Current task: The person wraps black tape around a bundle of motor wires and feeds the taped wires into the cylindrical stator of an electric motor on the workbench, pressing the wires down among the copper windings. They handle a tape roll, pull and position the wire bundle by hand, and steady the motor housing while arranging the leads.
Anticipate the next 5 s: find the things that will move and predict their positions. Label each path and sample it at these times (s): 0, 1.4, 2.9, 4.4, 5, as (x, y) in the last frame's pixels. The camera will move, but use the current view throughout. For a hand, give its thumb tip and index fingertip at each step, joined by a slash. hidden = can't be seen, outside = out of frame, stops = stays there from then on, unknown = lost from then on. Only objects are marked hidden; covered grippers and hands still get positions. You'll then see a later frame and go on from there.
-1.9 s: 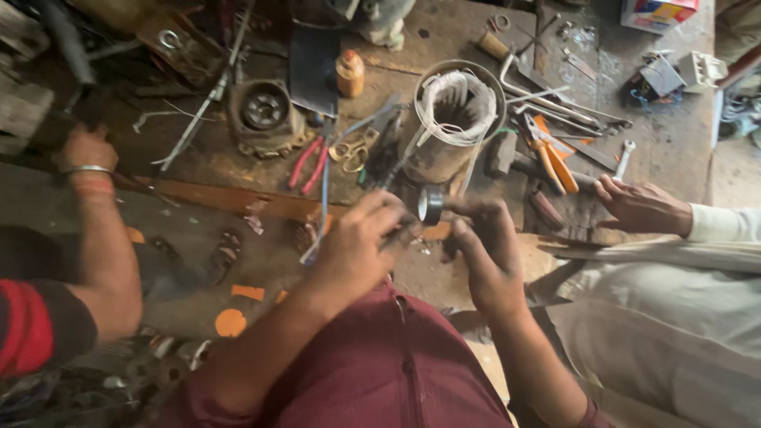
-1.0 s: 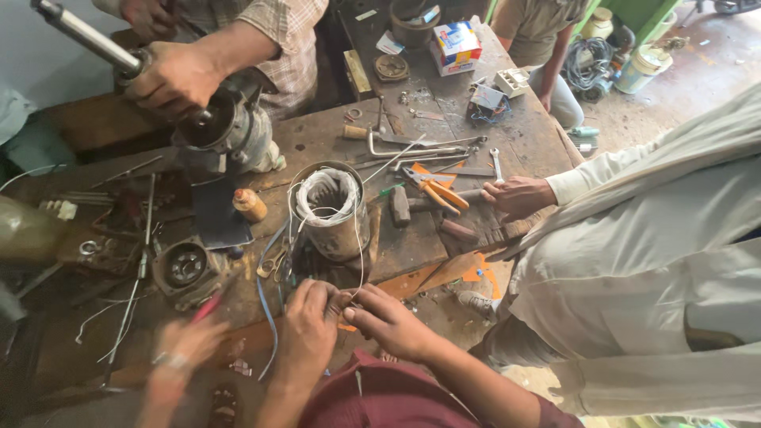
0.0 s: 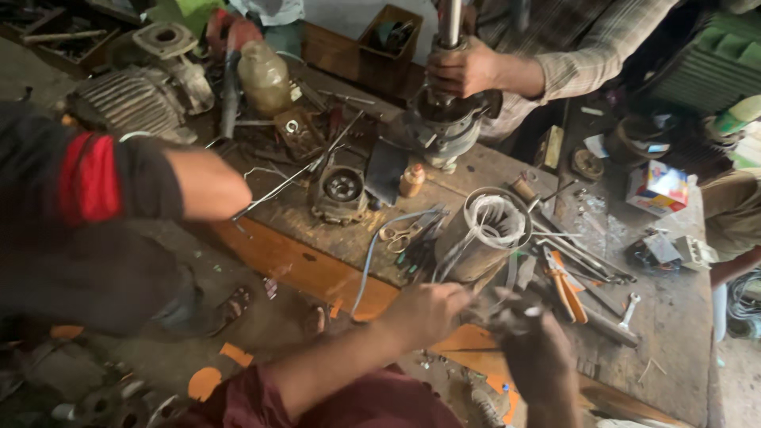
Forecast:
black tape roll: (521, 316) (385, 306) (386, 301) (380, 304) (393, 293)
bundle of motor lead wires: (442, 273) (393, 251) (389, 246) (386, 239) (392, 238)
left hand: (456, 307)/(466, 291) (374, 294)/(378, 282) (376, 281)/(386, 275) (369, 269)/(380, 263) (372, 274)/(393, 257)
right hand: (548, 316)/(515, 302) (384, 326)/(395, 314) (379, 312)/(379, 310) (394, 303)/(396, 302) (386, 299)/(402, 288)

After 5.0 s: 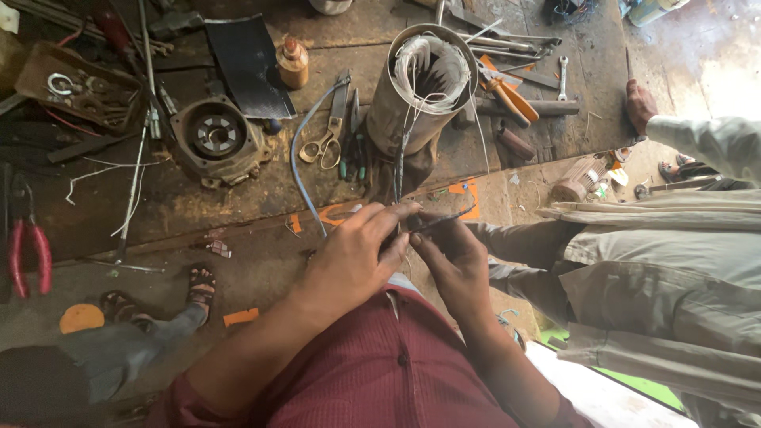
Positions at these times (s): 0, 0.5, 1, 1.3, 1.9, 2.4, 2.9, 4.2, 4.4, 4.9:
black tape roll: (419, 228) (427, 237) (424, 249) (429, 227) (414, 236) (398, 201) (439, 232) (414, 208) (438, 228) (419, 200)
left hand: (407, 240)/(414, 206) (408, 244)/(416, 212) (407, 244)/(411, 227) (412, 248)/(405, 217) (403, 241)/(397, 217) (410, 227)/(397, 216) (418, 240)/(419, 216) (414, 220)/(405, 209) (414, 227)/(418, 212) (421, 216)/(403, 204)
right hand: (417, 241)/(422, 216) (417, 243)/(427, 225) (432, 257)/(435, 238) (440, 260)/(445, 229) (429, 243)/(435, 234) (448, 236)/(459, 231) (442, 244)/(454, 229) (433, 239)/(446, 225) (449, 237)/(458, 221) (436, 233)/(444, 220)

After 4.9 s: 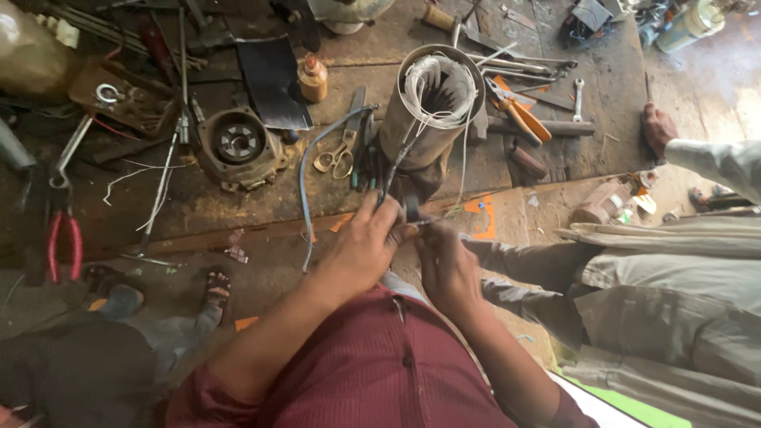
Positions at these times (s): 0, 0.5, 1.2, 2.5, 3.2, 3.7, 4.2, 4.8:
black tape roll: (411, 208) (396, 206) (457, 195) (453, 211) (461, 215) (451, 209) (454, 196) hidden
bundle of motor lead wires: (388, 181) (385, 174) (412, 168) (388, 168) (390, 170) (407, 169) (394, 166) (403, 168)
left hand: (411, 223)/(396, 211) (426, 209)/(408, 209) (469, 221)/(456, 203) (438, 205)/(436, 195) (447, 205)/(432, 201) (450, 198)/(434, 202) (450, 207)/(438, 199) (465, 197)/(444, 193)
right hand: (430, 242)/(438, 230) (459, 229)/(468, 213) (501, 215)/(504, 204) (469, 210)/(475, 193) (475, 212)/(489, 199) (471, 208)/(476, 192) (467, 207)/(478, 187) (464, 207)/(458, 172)

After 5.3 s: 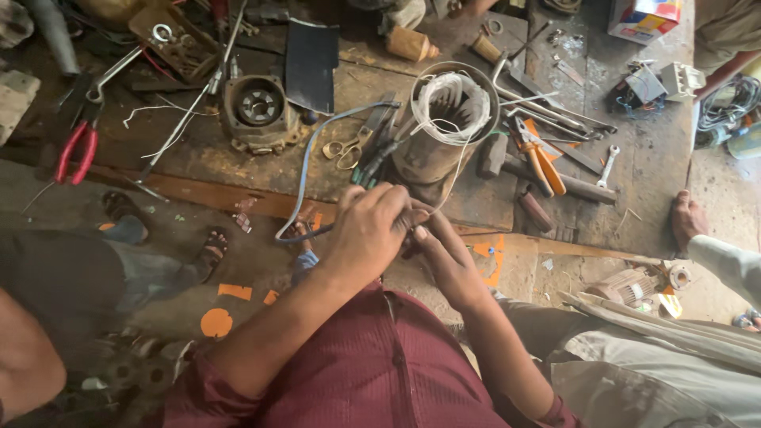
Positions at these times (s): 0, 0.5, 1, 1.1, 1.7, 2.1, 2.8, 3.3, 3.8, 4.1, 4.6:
bundle of motor lead wires: (372, 170) (376, 177) (373, 167) (375, 166) (372, 171) (372, 171) (327, 120) (351, 119) (361, 146) (354, 148) (360, 154)
cylindrical motor stator with white windings: (446, 122) (446, 122) (446, 122) (446, 122) (436, 112) (427, 99) (452, 95) stops
left hand: (424, 218)/(403, 214) (414, 221)/(418, 215) (406, 233)/(404, 217) (403, 224)/(401, 206) (420, 49)/(415, 16) (390, 66)/(390, 23) (307, 96)/(328, 98) (349, 115)/(336, 103) (354, 150)/(345, 152) (353, 150)/(342, 148) (352, 169)/(339, 160)
right hand: (413, 239)/(402, 209) (442, 252)/(430, 254) (470, 204)/(475, 184) (469, 188)/(479, 168) (424, 146)/(460, 88) (430, 127)/(462, 79) (445, 110)/(446, 88) (398, 91)/(399, 57) (397, 142)/(363, 112) (397, 165)/(364, 119) (386, 146)/(368, 126)

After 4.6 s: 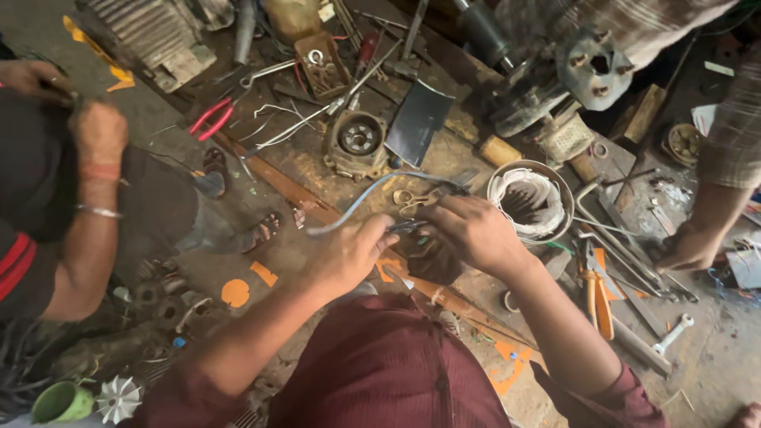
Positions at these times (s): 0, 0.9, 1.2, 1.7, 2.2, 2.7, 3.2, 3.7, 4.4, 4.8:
black tape roll: (510, 301) (510, 301) (510, 301) (510, 301) (510, 301) (510, 301) (510, 301) (505, 306) (365, 295) (354, 264)
bundle of motor lead wires: (407, 226) (398, 240) (399, 237) (400, 232) (404, 237) (393, 239) (393, 236) (383, 240) (367, 233) (359, 240)
left hand: (391, 239)/(384, 226) (390, 255)/(382, 238) (390, 248)/(381, 244) (388, 245)/(377, 236) (380, 250)/(381, 243) (382, 249)/(377, 241) (374, 247)/(368, 243) (342, 261)/(352, 256) (319, 251)/(318, 243) (307, 230)/(318, 195)
right hand: (428, 233)/(420, 211) (420, 248)/(414, 228) (427, 238)/(424, 217) (445, 242)/(445, 219) (444, 236)/(445, 224) (432, 247)/(408, 221) (418, 264)/(430, 243) (494, 304)/(499, 289) (336, 287)/(347, 282) (325, 256)/(336, 253)

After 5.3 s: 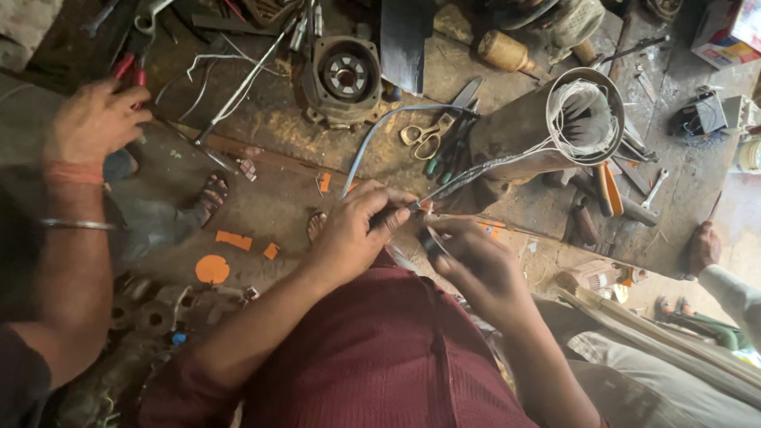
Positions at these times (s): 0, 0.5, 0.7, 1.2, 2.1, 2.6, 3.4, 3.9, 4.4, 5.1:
black tape roll: (433, 245) (425, 221) (425, 223) (432, 233) (444, 194) (449, 229) (463, 195) (485, 215) (500, 213) (518, 211)
bundle of motor lead wires: (438, 194) (444, 192) (451, 191) (448, 189) (490, 171) (477, 189) (494, 182) (494, 188) (474, 182) (484, 192)
left hand: (409, 213)/(411, 194) (410, 212)/(410, 201) (406, 215)/(413, 202) (405, 214)/(404, 199) (434, 213)/(426, 198) (427, 219)/(432, 200) (456, 214)/(444, 204) (465, 211)/(469, 190) (491, 185)/(454, 194) (479, 211)/(497, 180)
right hand: (432, 259)/(439, 259) (421, 241)/(425, 233) (424, 245)/(424, 217) (450, 222)/(467, 189) (463, 218)/(470, 201) (467, 225)/(475, 204) (468, 224)/(482, 204) (490, 212)/(501, 200) (489, 199)/(487, 176) (507, 203)/(500, 179)

